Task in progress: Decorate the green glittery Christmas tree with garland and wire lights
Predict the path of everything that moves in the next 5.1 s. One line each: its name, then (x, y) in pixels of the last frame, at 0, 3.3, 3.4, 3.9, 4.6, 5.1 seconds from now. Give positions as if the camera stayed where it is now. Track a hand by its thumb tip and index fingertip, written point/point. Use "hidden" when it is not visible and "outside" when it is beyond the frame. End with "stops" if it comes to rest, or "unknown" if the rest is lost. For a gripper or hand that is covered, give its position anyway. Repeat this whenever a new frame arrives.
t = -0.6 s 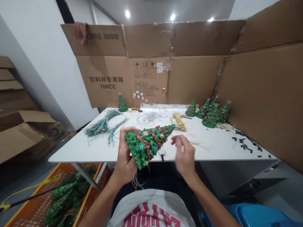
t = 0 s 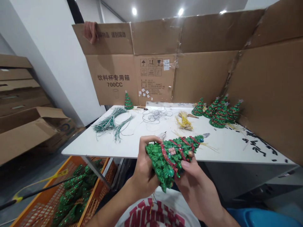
left hand: (166, 164)/(170, 164) (180, 184)/(167, 157) (181, 183)/(169, 157) (181, 179)/(169, 157) (179, 175)/(170, 155) (179, 176)/(168, 156)
right hand: (180, 159)/(179, 140) (180, 166)/(183, 142) (180, 165)/(182, 142) (178, 162)/(182, 144) stops

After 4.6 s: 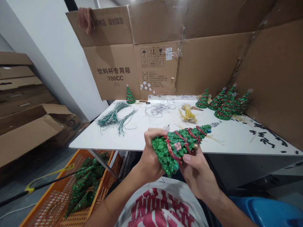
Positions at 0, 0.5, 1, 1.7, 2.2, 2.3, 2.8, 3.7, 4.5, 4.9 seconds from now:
left hand: (183, 167)/(174, 148) (183, 168)/(172, 148) (183, 168)/(172, 148) (181, 164)/(173, 145) (181, 164)/(173, 147) (181, 164)/(173, 144) (182, 175)/(169, 141) (179, 166)/(173, 149) (170, 149)/(172, 149) (169, 146)/(167, 153)
right hand: (181, 152)/(184, 131) (182, 154)/(185, 131) (183, 153)/(183, 133) (181, 152)/(183, 133) (182, 151)/(183, 132) (181, 150)/(183, 132) (182, 158)/(190, 135) (184, 152)/(190, 133) (184, 139)/(179, 141) (184, 139)/(178, 140)

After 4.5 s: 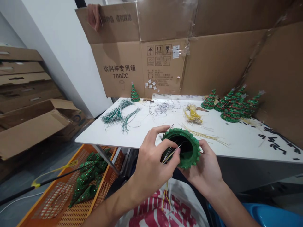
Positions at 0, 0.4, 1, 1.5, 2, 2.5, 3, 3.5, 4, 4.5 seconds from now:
green glittery Christmas tree with red garland: (182, 148) (181, 147) (185, 144) (197, 145) (199, 149) (193, 148) (195, 148) stops
left hand: (176, 148)/(178, 149) (176, 145)/(174, 152) (177, 149)/(184, 151) (180, 154)/(178, 164) (189, 153)/(177, 168) (187, 158)/(170, 173) (186, 155)/(170, 172) (185, 154)/(172, 172) (180, 152)/(170, 172) (181, 153)/(170, 172)
right hand: (190, 139)/(185, 141) (190, 139)/(185, 139) (197, 139)/(190, 134) (200, 153)/(211, 133) (196, 156)/(219, 137) (194, 154)/(208, 135) (194, 154)/(207, 136) (194, 154)/(213, 136) stops

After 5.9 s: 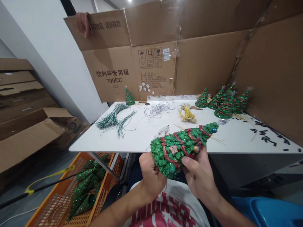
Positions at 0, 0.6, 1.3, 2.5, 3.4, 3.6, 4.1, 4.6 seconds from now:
left hand: (178, 159)/(168, 173) (180, 158)/(167, 175) (181, 160)/(169, 175) (181, 157)/(169, 174) (176, 154)/(166, 171) stops

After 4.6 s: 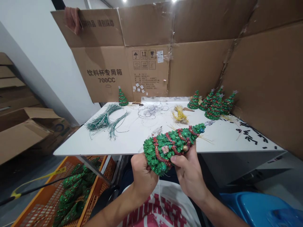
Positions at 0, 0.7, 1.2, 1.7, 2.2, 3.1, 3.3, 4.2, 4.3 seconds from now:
green glittery Christmas tree with red garland: (171, 146) (172, 147) (181, 142) (175, 143) (168, 145) (167, 147) (167, 143) (135, 126) (136, 128)
white hot glue gun: (157, 132) (157, 132) (157, 132) (157, 132) (157, 132) (157, 132) (157, 132) (161, 138) (169, 131)
left hand: (166, 155)/(155, 173) (168, 155)/(159, 171) (164, 153)/(158, 163) (155, 152)/(157, 138) (159, 161)/(158, 142) (161, 157)/(159, 143) (172, 167)/(161, 135) (142, 143)/(130, 123) (143, 148)/(130, 124)
right hand: (170, 153)/(185, 129) (176, 153)/(185, 129) (182, 149)/(194, 125) (176, 150)/(183, 127) (169, 155)/(177, 126) (170, 150)/(176, 127) (171, 145)/(177, 124) (160, 141)/(162, 136) (167, 134)/(169, 129)

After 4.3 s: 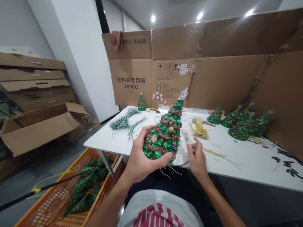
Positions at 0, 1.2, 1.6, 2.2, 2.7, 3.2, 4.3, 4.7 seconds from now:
green glittery Christmas tree with red garland: (165, 134) (161, 135) (162, 135) (160, 136) (160, 135) (156, 129) (181, 146) (170, 137)
white hot glue gun: (190, 141) (192, 154) (191, 154) (190, 154) (187, 152) (191, 141) (184, 147) (181, 150)
left hand: (171, 153)/(160, 129) (161, 151)/(155, 131) (161, 151)/(156, 132) (161, 151)/(154, 132) (157, 148)/(152, 130) (163, 140)/(152, 126) (184, 166)/(174, 140) (175, 152)/(164, 133)
right hand: (187, 144)/(189, 140) (185, 157)/(182, 156) (184, 157)/(182, 160) (183, 156)/(185, 160) (182, 154)/(184, 159) (188, 144)/(188, 141) (199, 155)/(206, 144) (195, 149)/(194, 155)

